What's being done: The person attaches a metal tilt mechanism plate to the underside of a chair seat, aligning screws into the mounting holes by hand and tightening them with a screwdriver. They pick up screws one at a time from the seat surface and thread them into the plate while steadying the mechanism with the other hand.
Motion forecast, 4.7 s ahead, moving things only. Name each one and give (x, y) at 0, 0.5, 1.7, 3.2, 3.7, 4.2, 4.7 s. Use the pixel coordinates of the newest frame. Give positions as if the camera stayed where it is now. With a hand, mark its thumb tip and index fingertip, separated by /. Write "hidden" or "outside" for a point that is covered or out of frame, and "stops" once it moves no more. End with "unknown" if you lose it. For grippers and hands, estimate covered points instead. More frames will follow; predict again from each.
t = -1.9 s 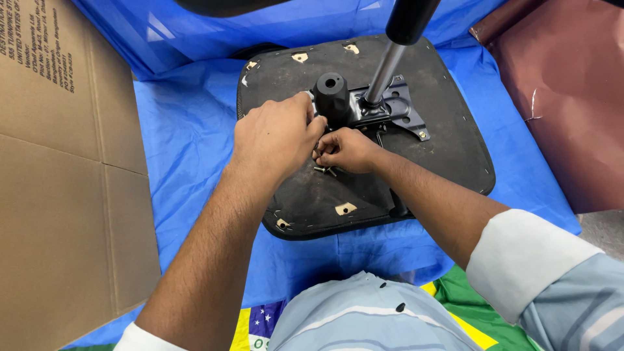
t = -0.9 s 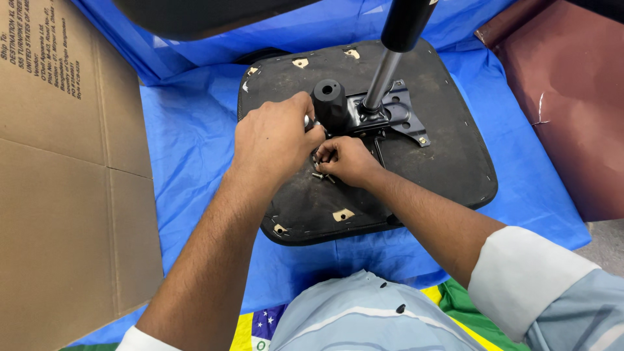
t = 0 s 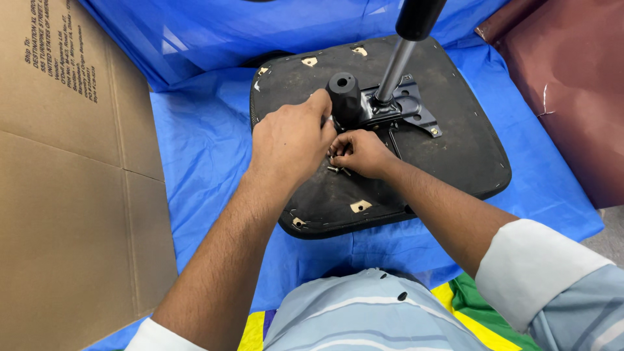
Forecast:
screwdriver with patterned handle: (320, 124) (323, 127) (335, 134) (323, 132) (322, 131) (327, 130) (328, 123)
left hand: (328, 121)/(319, 115) (331, 136)/(320, 121) (348, 141)/(331, 125) (328, 139)/(320, 119) (324, 134)/(316, 122) (334, 137)/(323, 118) (329, 130)/(316, 117)

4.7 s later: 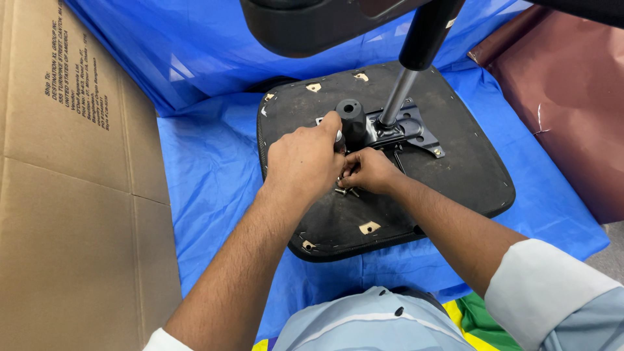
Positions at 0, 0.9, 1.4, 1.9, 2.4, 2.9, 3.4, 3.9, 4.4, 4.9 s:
left hand: (341, 149)/(327, 137) (346, 156)/(329, 140) (352, 157)/(327, 141) (356, 145)/(326, 139) (345, 140)/(324, 138) (344, 141)/(325, 137) (344, 140)/(334, 128) (341, 147)/(331, 133) stops

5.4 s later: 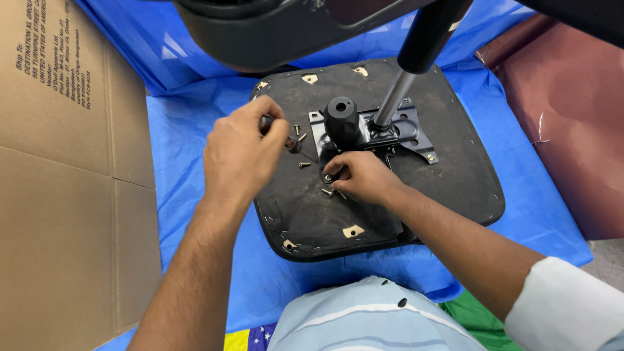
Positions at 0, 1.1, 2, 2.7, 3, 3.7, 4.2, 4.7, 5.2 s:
screwdriver with patterned handle: (289, 142) (277, 156) (297, 184) stops
left hand: (279, 123)/(278, 122) (294, 187)/(282, 161) (295, 157)/(298, 140) (294, 148)/(302, 137) (300, 153)/(305, 138) (303, 153)/(306, 143) (304, 144)/(303, 143) (304, 142)/(306, 141) (306, 140)/(307, 138)
right hand: (334, 187)/(326, 171) (430, 163)/(433, 153) (429, 164)/(434, 144) (428, 153)/(439, 131) (387, 102)/(397, 85) (374, 80)/(390, 95) (374, 78)/(387, 95) (381, 77)/(404, 52) (390, 51)/(400, 43)

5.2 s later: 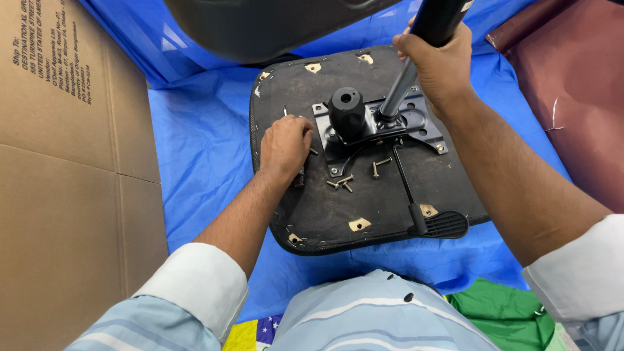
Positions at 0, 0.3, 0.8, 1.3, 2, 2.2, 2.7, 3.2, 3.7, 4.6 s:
screwdriver with patterned handle: (298, 177) (298, 177) (298, 177) (298, 177) (298, 177) (298, 177) (298, 177) (298, 177) (298, 177) (282, 149)
silver screw: hidden hidden hidden (306, 106) (316, 111) (314, 112) (316, 112) (319, 112) (314, 116) (312, 115)
left hand: (308, 132)/(310, 130) (308, 128)/(310, 125) (294, 99)/(297, 97) (303, 98)/(305, 102) (310, 103)/(314, 107) (308, 104)/(313, 107) (310, 112)/(313, 114) (314, 111)/(311, 112) (307, 91)/(305, 94) (277, 149)/(263, 122)
right hand: (396, 40)/(407, 31) (394, 40)/(411, 33) (400, 60)/(436, 39) (344, 154)/(368, 101) (340, 156)/(361, 104) (348, 156)/(361, 105) (353, 155)/(361, 103) (327, 123)/(326, 103) (322, 121)/(333, 120) (319, 119)/(325, 113)

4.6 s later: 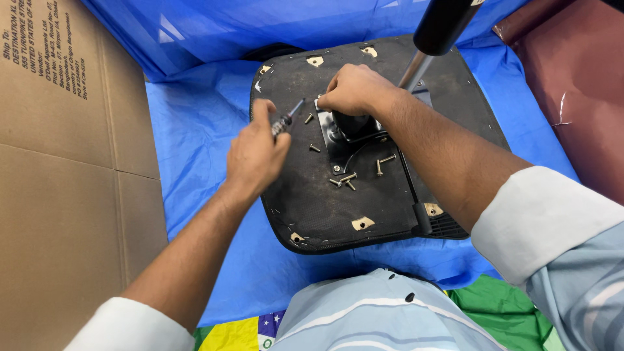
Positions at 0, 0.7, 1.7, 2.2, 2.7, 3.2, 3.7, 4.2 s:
screwdriver with patterned handle: (282, 124) (305, 65) (318, 64) (321, 68) (319, 70) (325, 71) stops
left hand: (281, 134)/(269, 108) (308, 34)/(283, 45) (327, 36)/(302, 42) (330, 43)/(307, 46) (330, 41)/(306, 41) (334, 41)/(310, 36) (333, 36)/(310, 35) (332, 33)/(308, 33)
right hand: (324, 106)/(331, 100) (365, 71)/(355, 96) (364, 72)/(354, 96) (352, 70)/(338, 77) (319, 79)/(316, 72) (319, 73)/(318, 67) (334, 102)/(336, 105) (335, 106)/(335, 105)

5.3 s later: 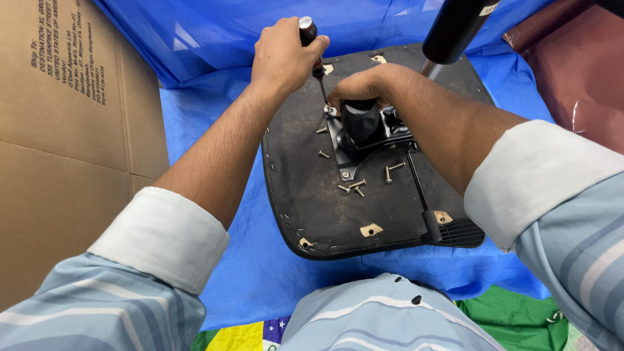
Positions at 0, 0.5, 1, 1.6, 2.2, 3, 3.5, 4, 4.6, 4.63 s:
screwdriver with patterned handle: (318, 69) (320, 69) (322, 75) (321, 74) (323, 70) (327, 75) (334, 90) (332, 94) (331, 89) (331, 89)
left hand: (325, 39)/(306, 47) (325, 43)/(305, 40) (328, 50)/(312, 50) (324, 48)/(309, 51) (325, 45)/(309, 44) (333, 60)/(320, 47) (343, 56)/(331, 53) (340, 63)/(329, 45) (334, 61)/(324, 40) (336, 58)/(323, 40)
right hand: (337, 111)/(339, 111) (337, 102)/(339, 110) (326, 93)/(324, 96) (342, 106)/(333, 107) (351, 106)/(335, 105) (349, 108)/(336, 108) (350, 107)/(335, 108) (342, 104)/(337, 109) (347, 107)/(336, 106) (347, 107)/(336, 106)

